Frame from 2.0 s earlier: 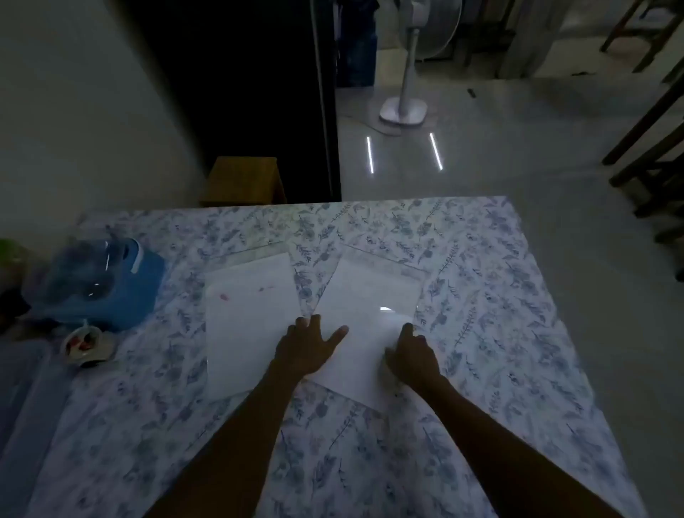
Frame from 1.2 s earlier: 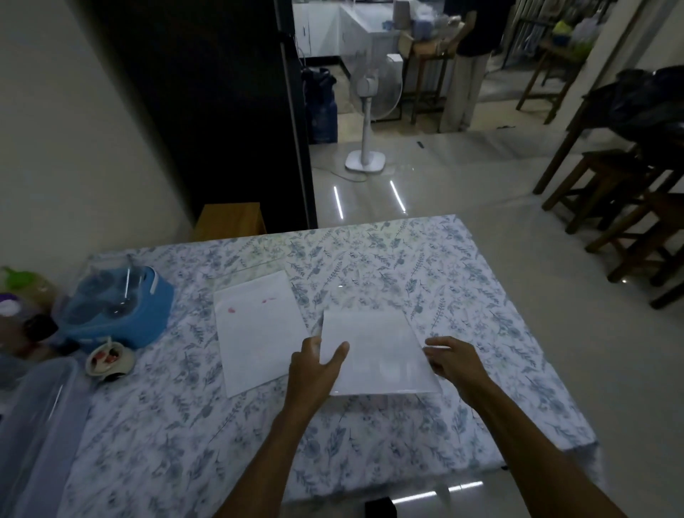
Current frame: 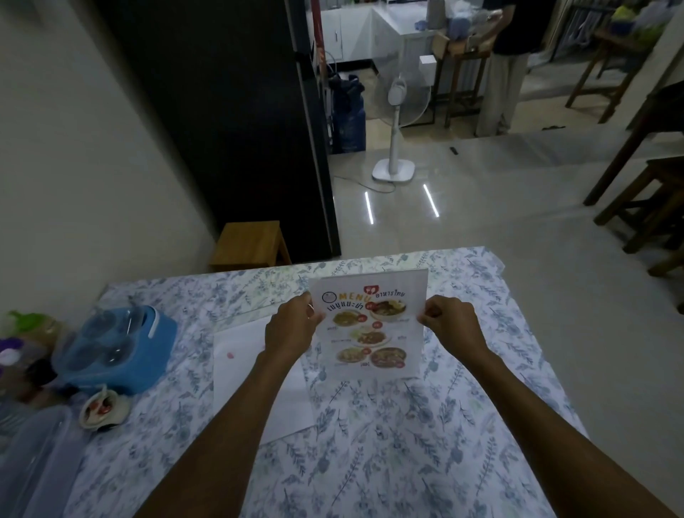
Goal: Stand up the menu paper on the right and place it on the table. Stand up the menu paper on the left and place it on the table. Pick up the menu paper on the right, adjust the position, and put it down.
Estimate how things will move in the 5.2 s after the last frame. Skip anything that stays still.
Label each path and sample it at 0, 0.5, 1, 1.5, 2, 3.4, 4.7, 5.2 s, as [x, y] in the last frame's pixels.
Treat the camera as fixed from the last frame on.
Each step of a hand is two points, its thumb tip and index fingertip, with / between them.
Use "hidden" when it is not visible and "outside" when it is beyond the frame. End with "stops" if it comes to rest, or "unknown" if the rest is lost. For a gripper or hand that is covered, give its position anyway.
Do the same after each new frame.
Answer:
Chinese food menu in clear stand: [256, 374] [256, 374] [256, 374] [256, 374] [259, 388] [231, 339] [233, 330] [224, 324]
left hand: [324, 310]/[316, 307] [323, 329]/[313, 313] [271, 362]/[265, 343] [217, 419]/[212, 405] [216, 440]/[210, 423] [137, 299]/[150, 332] [208, 282]/[211, 275] [324, 340]/[308, 297]
right hand: [421, 317]/[424, 316] [420, 322]/[430, 312] [345, 371]/[358, 361] [276, 420]/[291, 404] [280, 435]/[296, 418] [260, 305]/[264, 318] [297, 282]/[301, 273] [404, 340]/[424, 334]

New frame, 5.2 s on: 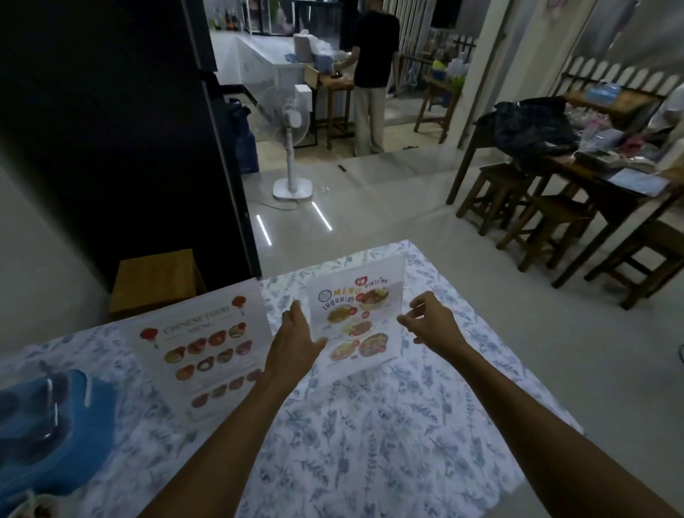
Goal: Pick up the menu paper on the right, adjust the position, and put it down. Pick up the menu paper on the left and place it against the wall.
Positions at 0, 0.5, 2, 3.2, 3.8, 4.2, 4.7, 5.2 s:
Thai food menu in clear stand: [358, 318] [357, 307] [385, 214] [384, 220] [384, 220] [384, 220] [384, 220] hidden
Chinese food menu in clear stand: [205, 356] [205, 356] [205, 356] [205, 356] [211, 352] [220, 347] [184, 288] [18, 292]
left hand: [327, 338]/[298, 303] [342, 333]/[328, 322] [376, 236]/[360, 224] [317, 327]/[292, 325] [191, 403]/[169, 414] [201, 381]/[171, 382] [157, 318]/[129, 316] outside
right hand: [399, 317]/[412, 308] [400, 318]/[395, 310] [414, 230]/[414, 226] [335, 314]/[336, 301] [261, 367]/[257, 339] [278, 352]/[270, 353] [238, 306]/[233, 311] [89, 306]/[88, 311]

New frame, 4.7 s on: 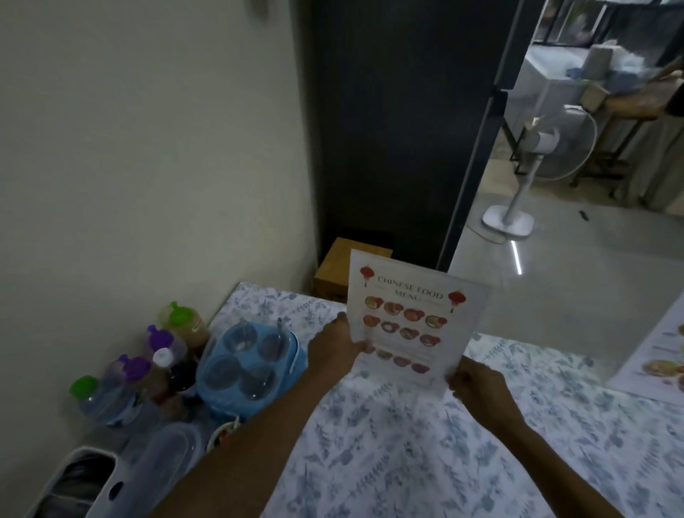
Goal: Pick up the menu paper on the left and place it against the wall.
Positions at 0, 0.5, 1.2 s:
Chinese food menu in clear stand: [407, 321] [285, 253] [248, 255]
left hand: [375, 339]/[352, 320] [267, 272]/[251, 261] [223, 276]/[224, 282]
right hand: [452, 371]/[443, 372] [324, 291]/[322, 294] [286, 288]/[283, 284]

